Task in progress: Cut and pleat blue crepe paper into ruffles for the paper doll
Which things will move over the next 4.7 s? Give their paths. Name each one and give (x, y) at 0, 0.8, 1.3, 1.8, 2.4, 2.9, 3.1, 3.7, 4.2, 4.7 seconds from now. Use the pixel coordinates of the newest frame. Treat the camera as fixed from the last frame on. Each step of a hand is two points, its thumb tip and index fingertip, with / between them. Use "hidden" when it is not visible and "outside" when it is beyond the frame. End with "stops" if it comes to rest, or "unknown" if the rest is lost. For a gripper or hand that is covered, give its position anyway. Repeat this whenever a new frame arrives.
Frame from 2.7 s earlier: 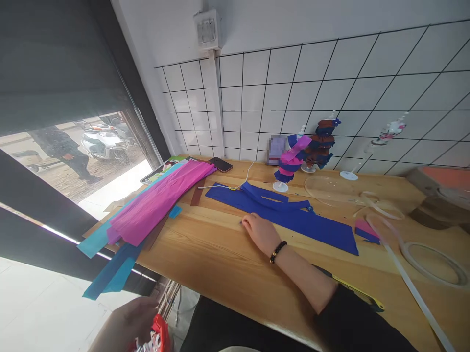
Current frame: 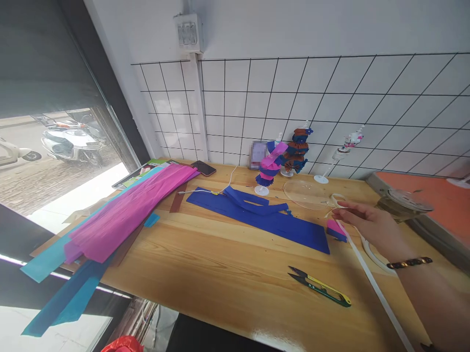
notched blue crepe paper strip: (256, 205) (256, 205) (261, 209) (252, 225) (258, 221) (254, 220) (255, 231) (253, 245) (257, 228) (266, 231)
right hand: (340, 212)/(337, 206) (297, 235)/(291, 230) (294, 232)/(290, 217) (258, 231)/(256, 228) (283, 240)/(275, 230) (295, 239)/(284, 225) (298, 242)/(285, 226) (256, 224)/(245, 225) (263, 235)/(260, 227) (304, 239)/(309, 250)

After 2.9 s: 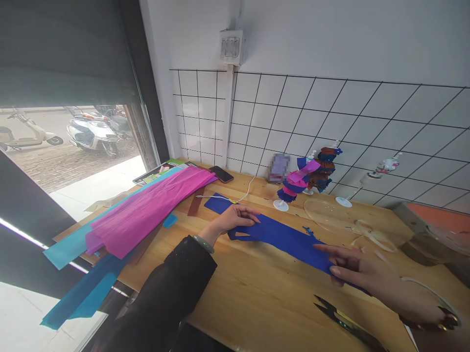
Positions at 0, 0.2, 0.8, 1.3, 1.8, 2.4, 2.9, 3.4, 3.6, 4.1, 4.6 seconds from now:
notched blue crepe paper strip: (281, 238) (283, 250) (283, 266) (286, 247) (295, 252) (279, 266) (280, 258) (270, 236) (268, 231) (273, 237) (276, 254)
left hand: (254, 225)/(260, 215) (250, 227)/(259, 215) (264, 242)/(274, 231) (258, 229)/(266, 216) (247, 228)/(258, 217) (239, 235)/(248, 225) (234, 225)/(242, 215) (228, 218)/(234, 207) (223, 216)/(228, 205) (243, 216)/(245, 209) (278, 251)/(279, 246)
right hand: (330, 266)/(313, 248) (334, 271)/(315, 250) (290, 245)/(275, 243) (297, 257)/(288, 246) (345, 270)/(348, 282) (343, 301)/(355, 313) (360, 289)/(352, 284) unknown

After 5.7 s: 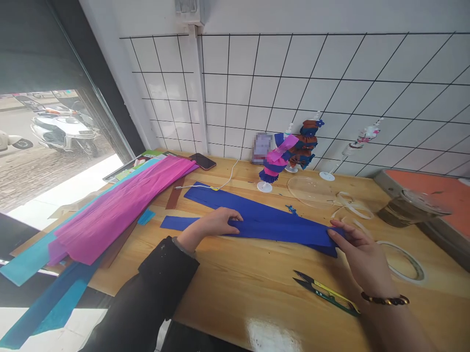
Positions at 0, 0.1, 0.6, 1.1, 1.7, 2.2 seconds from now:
notched blue crepe paper strip: (253, 230) (254, 228) (255, 218) (254, 215) (251, 211) (241, 211)
left hand: (239, 232)/(243, 222) (234, 230)/(238, 221) (223, 213)/(230, 209) (209, 197)/(220, 189) (263, 234)/(270, 234) (259, 226)/(271, 230)
right hand: (329, 230)/(330, 224) (329, 230)/(329, 224) (326, 233)/(326, 227) (321, 237)/(320, 231) (311, 237)/(311, 232) (276, 255)/(274, 243)

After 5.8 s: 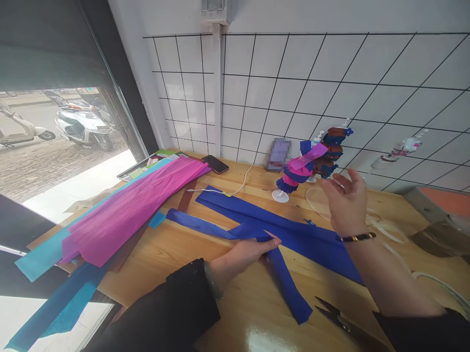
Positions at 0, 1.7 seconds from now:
notched blue crepe paper strip: (251, 232) (271, 257)
left hand: (279, 241)/(281, 244) (223, 193)/(222, 188)
right hand: (320, 182)/(345, 171) (305, 306)/(300, 302)

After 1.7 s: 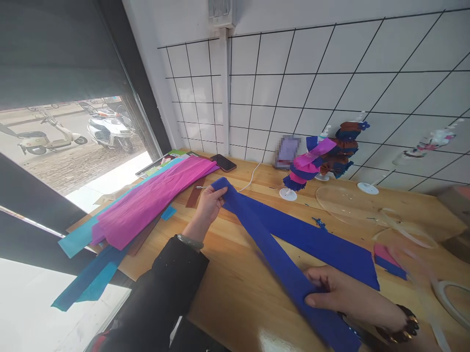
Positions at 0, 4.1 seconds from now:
notched blue crepe paper strip: (272, 250) (255, 271)
small pink and blue paper piece: (389, 261) (400, 254)
right hand: (304, 299)/(300, 296) (412, 255)/(425, 240)

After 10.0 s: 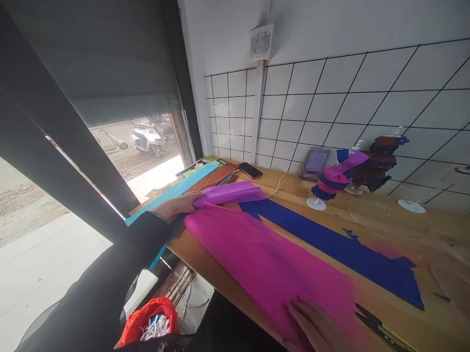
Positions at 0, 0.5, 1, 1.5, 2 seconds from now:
magenta crepe paper sheet: hidden hidden (261, 256) (267, 260) (268, 271)
purple crepe paper strip: (228, 195) (214, 188) (201, 183) (190, 190) (190, 190)

